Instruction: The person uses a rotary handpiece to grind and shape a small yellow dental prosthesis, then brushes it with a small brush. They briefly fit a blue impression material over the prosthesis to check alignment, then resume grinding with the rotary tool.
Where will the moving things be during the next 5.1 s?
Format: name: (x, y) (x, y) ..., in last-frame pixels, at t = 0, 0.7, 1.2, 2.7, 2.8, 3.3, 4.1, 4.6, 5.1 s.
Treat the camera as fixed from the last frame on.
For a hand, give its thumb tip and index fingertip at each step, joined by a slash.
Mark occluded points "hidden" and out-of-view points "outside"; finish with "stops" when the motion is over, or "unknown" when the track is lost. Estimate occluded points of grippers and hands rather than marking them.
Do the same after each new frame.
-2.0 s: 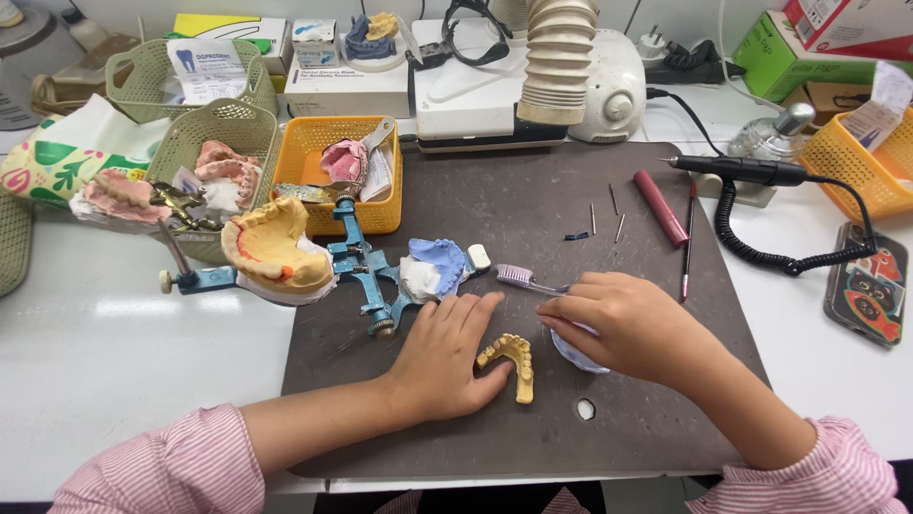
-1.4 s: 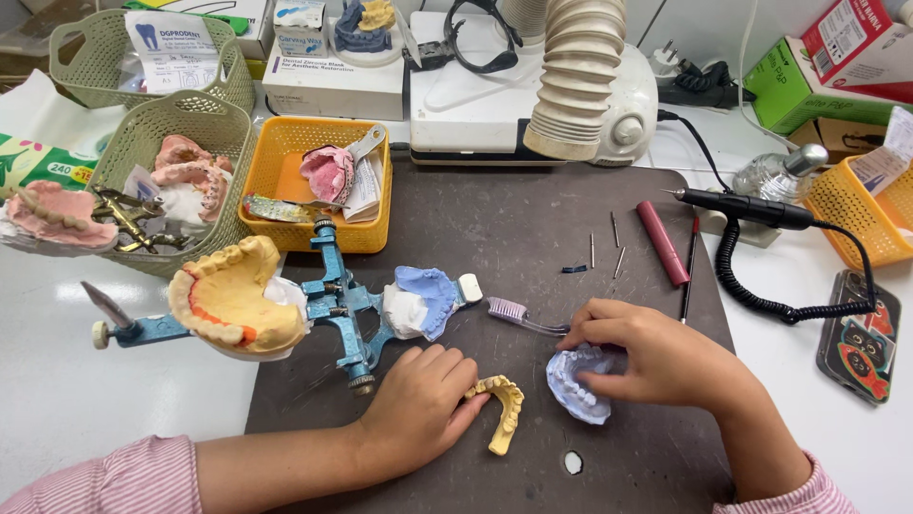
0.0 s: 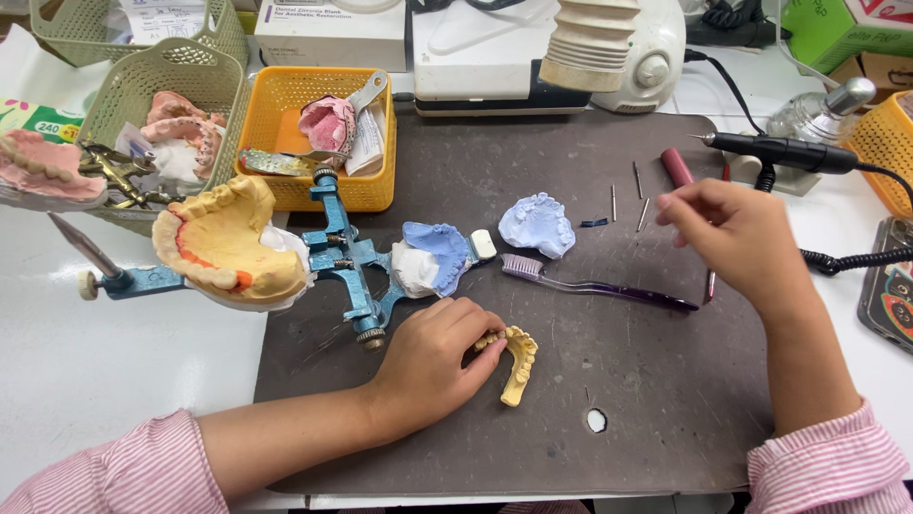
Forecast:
black rotary handpiece: (782, 151) (782, 151) (782, 151) (861, 182) (836, 200) (687, 323) (668, 331) stops
small yellow dental arch model: (519, 354) (526, 357) (522, 362) (515, 318) stops
left hand: (499, 349)/(496, 335) (504, 352)/(501, 324) (508, 349)/(507, 333) (516, 414)/(541, 395) (516, 413)/(539, 395) (501, 382)/(511, 370) (496, 354)/(497, 333) (493, 348)/(497, 332) (491, 340)/(502, 322)
right hand: (665, 207)/(666, 208) (631, 228)/(625, 219) (761, 181)/(769, 195) (833, 154)/(822, 160) (785, 199)/(785, 194) (587, 348)/(584, 316) (555, 358)/(551, 335) (549, 359)/(546, 336) (549, 351)/(544, 327)

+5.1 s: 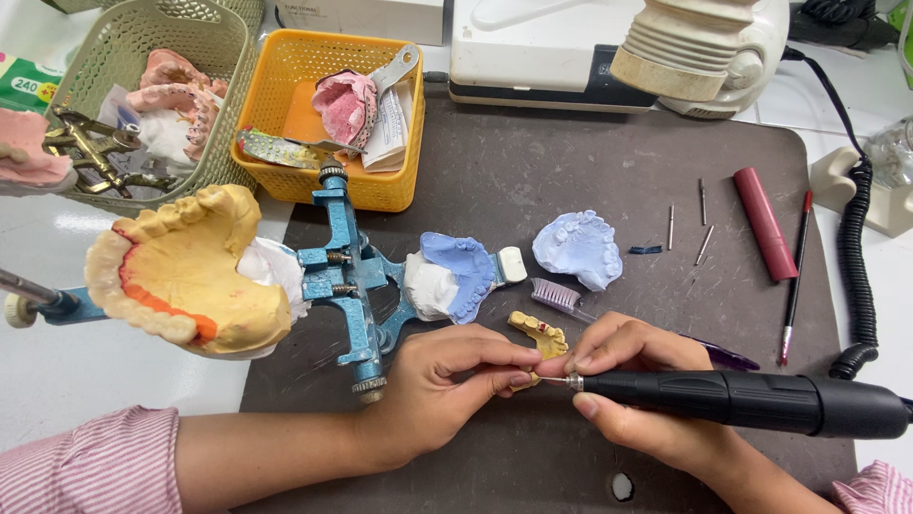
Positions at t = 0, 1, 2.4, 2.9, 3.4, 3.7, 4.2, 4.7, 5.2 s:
black rotary handpiece: (742, 400) (741, 412) (889, 123) (863, 128) outside (762, 392) (717, 429) (711, 426) (708, 428)
left hand: (517, 379)/(532, 358) (515, 382)/(522, 369) (526, 414)/(531, 398) (528, 426)/(534, 410) (523, 403)/(529, 388) (517, 393)/(527, 377) (514, 381)/(527, 363) (514, 375)/(520, 364) (514, 372)/(520, 362)
right hand: (585, 399)/(584, 373) (581, 405)/(583, 378) (755, 131)/(764, 130) (739, 127)/(744, 121) (857, 189)/(821, 197) (621, 394)/(616, 357) (580, 392)/(585, 369) (571, 391)/(577, 367) (565, 394)/(572, 373)

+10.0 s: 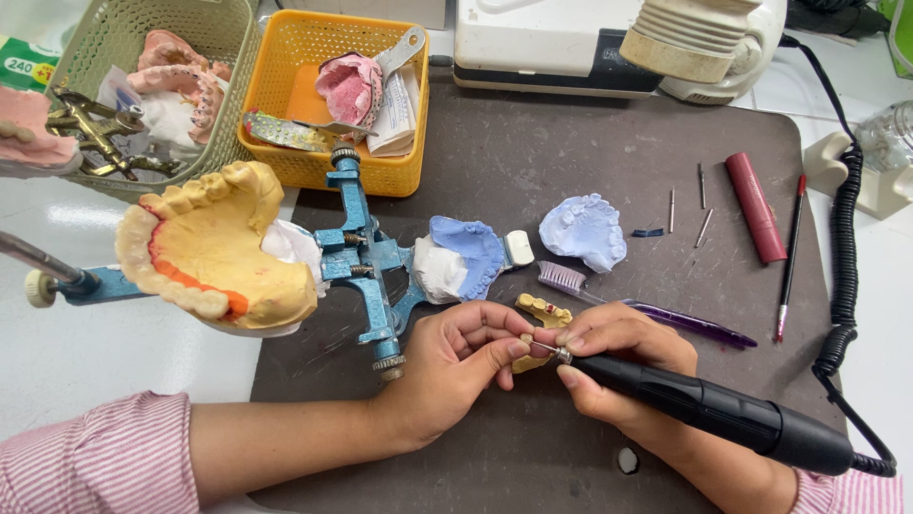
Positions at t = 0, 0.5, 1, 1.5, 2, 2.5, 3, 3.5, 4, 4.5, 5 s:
black rotary handpiece: (708, 405) (706, 404) (706, 407) (705, 408) (727, 423) (708, 441) (726, 399) (703, 329) stops
tiny tooth-colored dental crown: (526, 338) (525, 336) (525, 339) (525, 339) (531, 337) (528, 330) (534, 343) (535, 355) stops
left hand: (520, 341)/(531, 330) (520, 340)/(530, 330) (518, 341)/(528, 331) (520, 343)/(528, 331) (517, 338)/(535, 332) (518, 333)/(534, 327) (526, 352)/(532, 334) stops
right hand: (564, 369)/(574, 349) (563, 368)/(576, 350) (565, 369)/(575, 349) (562, 367)/(575, 347) (595, 361)/(612, 339) (576, 372)/(588, 347) (589, 370)/(596, 348) (589, 354)/(588, 334) stops

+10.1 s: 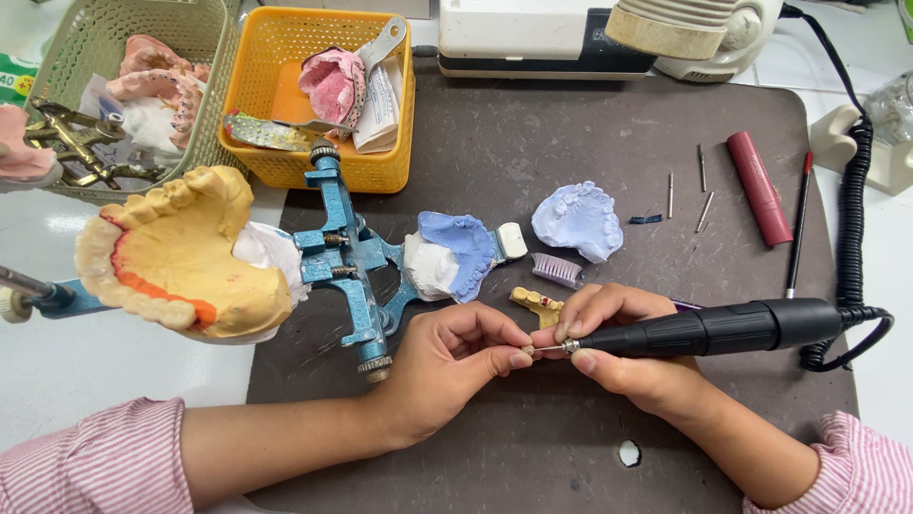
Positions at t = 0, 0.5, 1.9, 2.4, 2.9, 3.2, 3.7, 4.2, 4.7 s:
black rotary handpiece: (708, 331) (711, 336) (729, 348) (731, 371) (738, 372) (740, 377) (727, 374) stops
right hand: (580, 355)/(581, 335) (579, 356)/(577, 336) (588, 360)/(593, 338) (580, 376)/(585, 352) (585, 385)/(588, 365) (590, 367)/(594, 346) (580, 371)/(583, 347) (588, 358)/(590, 336) (579, 364)/(582, 342)

